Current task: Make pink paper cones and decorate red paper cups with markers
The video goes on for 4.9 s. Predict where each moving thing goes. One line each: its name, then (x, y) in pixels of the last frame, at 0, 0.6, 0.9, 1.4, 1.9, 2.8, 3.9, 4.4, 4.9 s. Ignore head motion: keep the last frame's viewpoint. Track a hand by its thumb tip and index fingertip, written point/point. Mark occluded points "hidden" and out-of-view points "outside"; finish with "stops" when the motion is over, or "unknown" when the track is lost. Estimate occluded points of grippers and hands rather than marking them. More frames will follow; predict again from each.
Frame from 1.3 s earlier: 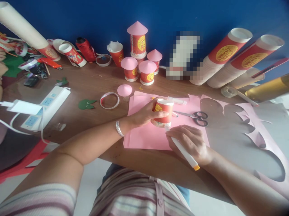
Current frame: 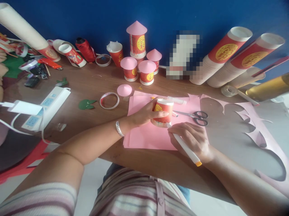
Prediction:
white marker with orange end: (186, 148) (185, 150) (186, 151) (184, 152) (186, 154) (184, 153) (183, 154) (182, 153) (182, 160)
right hand: (172, 131)/(170, 133) (173, 132)/(170, 135) (172, 132)/(169, 136) (171, 133)/(167, 136) (172, 135)/(168, 138) (171, 134)/(169, 137) (170, 136)/(167, 138) (169, 134)/(166, 137) (168, 140)/(166, 143)

